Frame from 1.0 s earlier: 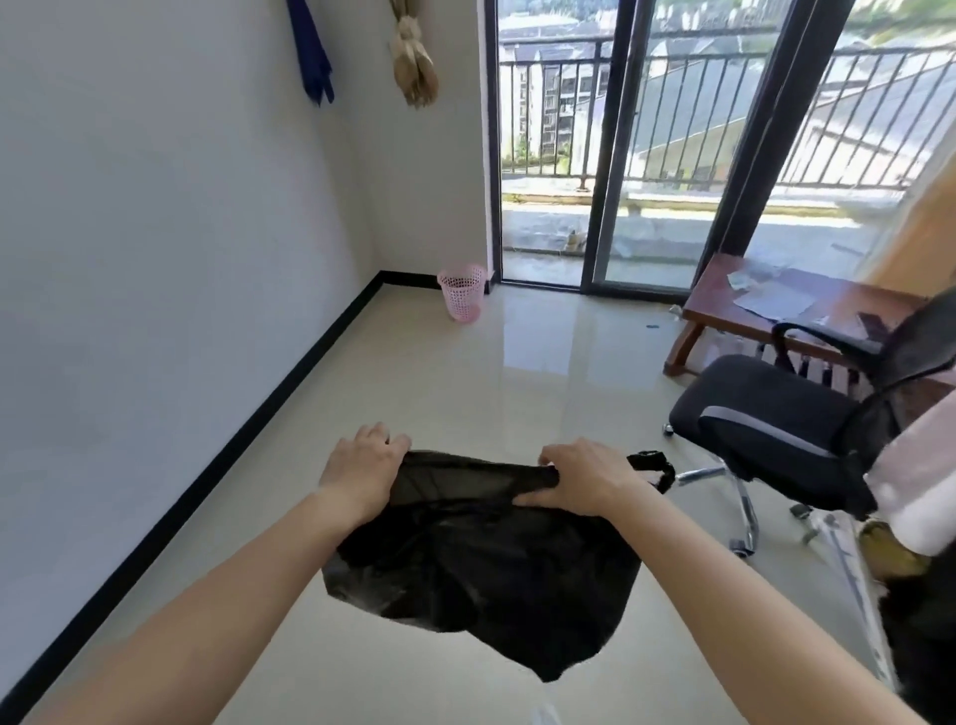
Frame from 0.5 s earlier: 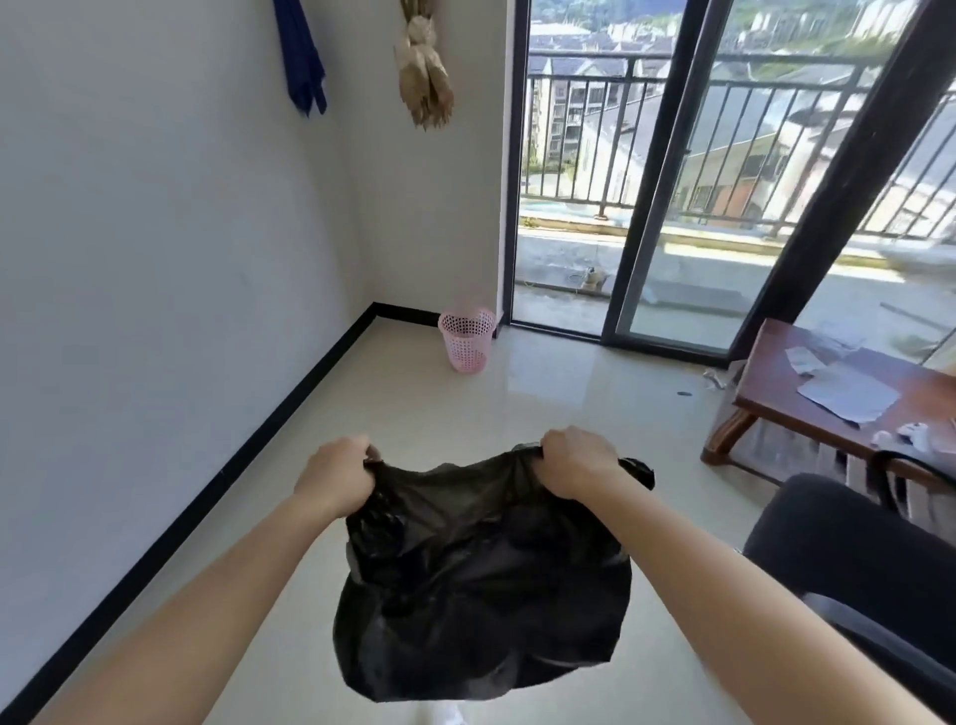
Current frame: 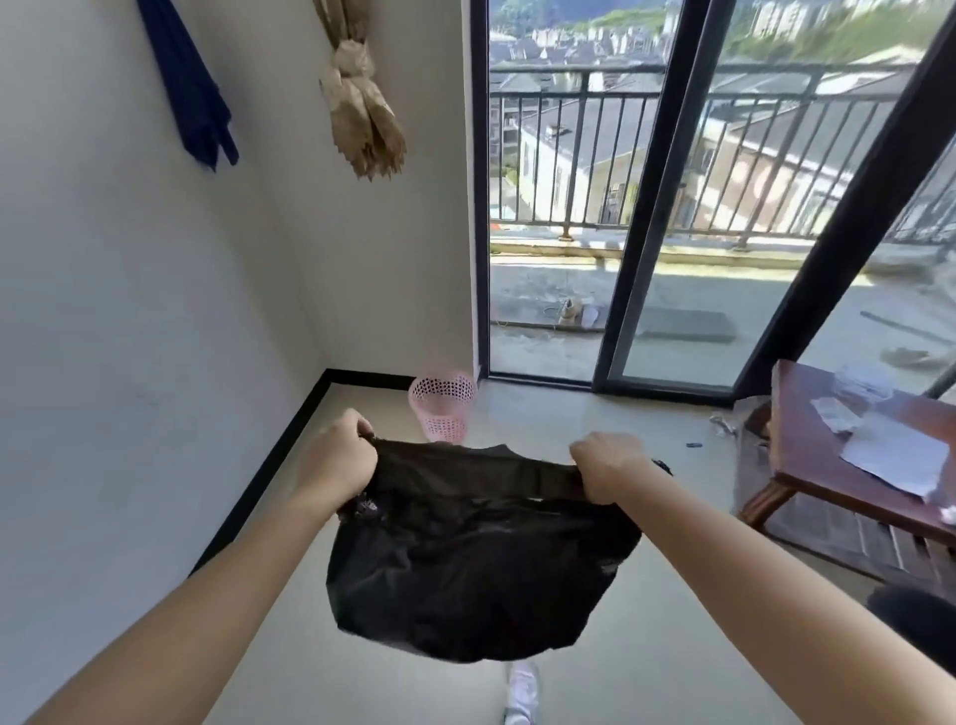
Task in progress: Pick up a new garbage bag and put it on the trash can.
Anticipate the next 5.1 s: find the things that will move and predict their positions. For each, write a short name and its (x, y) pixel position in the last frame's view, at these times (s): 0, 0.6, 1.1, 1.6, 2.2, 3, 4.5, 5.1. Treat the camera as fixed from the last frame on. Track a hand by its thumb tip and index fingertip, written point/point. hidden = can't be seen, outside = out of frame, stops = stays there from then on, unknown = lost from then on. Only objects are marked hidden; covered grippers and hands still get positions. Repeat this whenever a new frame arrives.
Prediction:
black garbage bag: (478, 550) (434, 324) (400, 282) (419, 329) (442, 394) (438, 395) (443, 415) (457, 390)
pink perforated trash can: (444, 407) (444, 407) (444, 407) (444, 407) (444, 407) (444, 407) (440, 440) (457, 406)
left hand: (356, 446)/(372, 436) (408, 287)/(385, 291) (386, 278)/(383, 271) (402, 322)/(408, 328) (430, 388)/(431, 394) (431, 374)/(432, 376) (432, 382)/(427, 385) (439, 371)/(434, 370)
right hand: (595, 478)/(587, 473) (462, 310)/(468, 301) (451, 268)/(453, 269) (443, 316)/(452, 316) (442, 404)/(444, 391) (463, 394)/(472, 388) (476, 415)/(480, 419) (484, 417)/(486, 419)

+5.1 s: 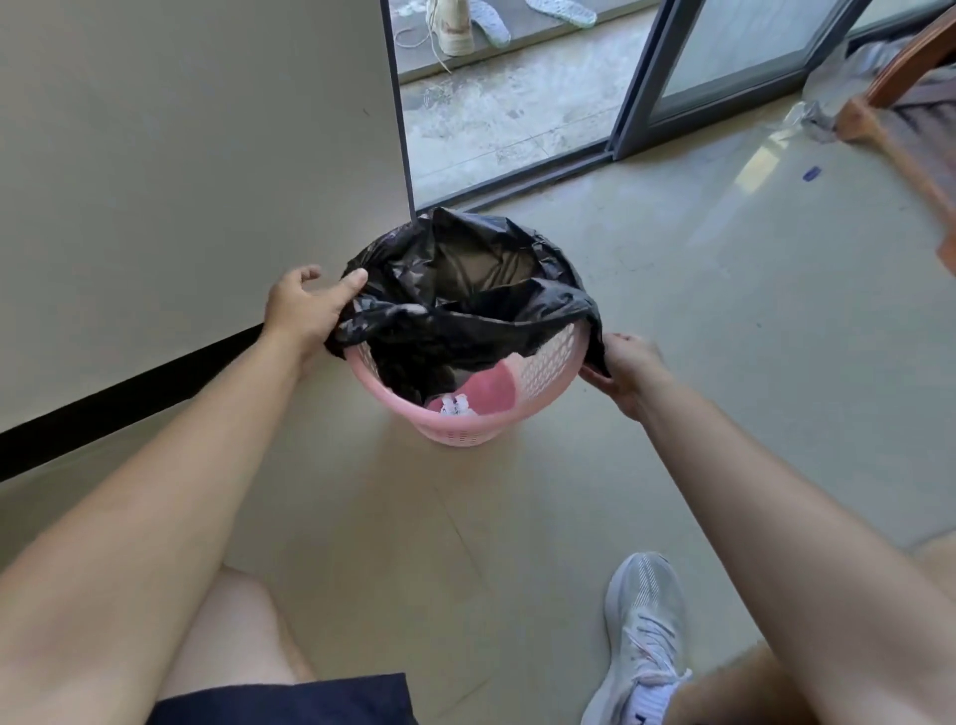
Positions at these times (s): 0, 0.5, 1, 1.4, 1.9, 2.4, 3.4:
black garbage bag: (463, 299) (456, 302) (451, 316) (447, 319) (458, 348) (466, 345) (411, 308)
pink perforated trash can: (466, 344) (470, 311) (480, 368) (440, 345) (409, 366) (408, 339) (382, 281)
left hand: (368, 270)/(330, 276) (357, 377)/(370, 378) (363, 434)/(368, 425) (357, 355)/(319, 304) (347, 391)/(309, 331) (353, 393)/(306, 333) (304, 357)/(262, 305)
right hand: (589, 332)/(590, 336) (579, 355)/(569, 352) (563, 382)/(560, 376) (558, 317)/(560, 302) (469, 428)/(473, 416) (433, 387)/(408, 346) (520, 291)/(534, 275)

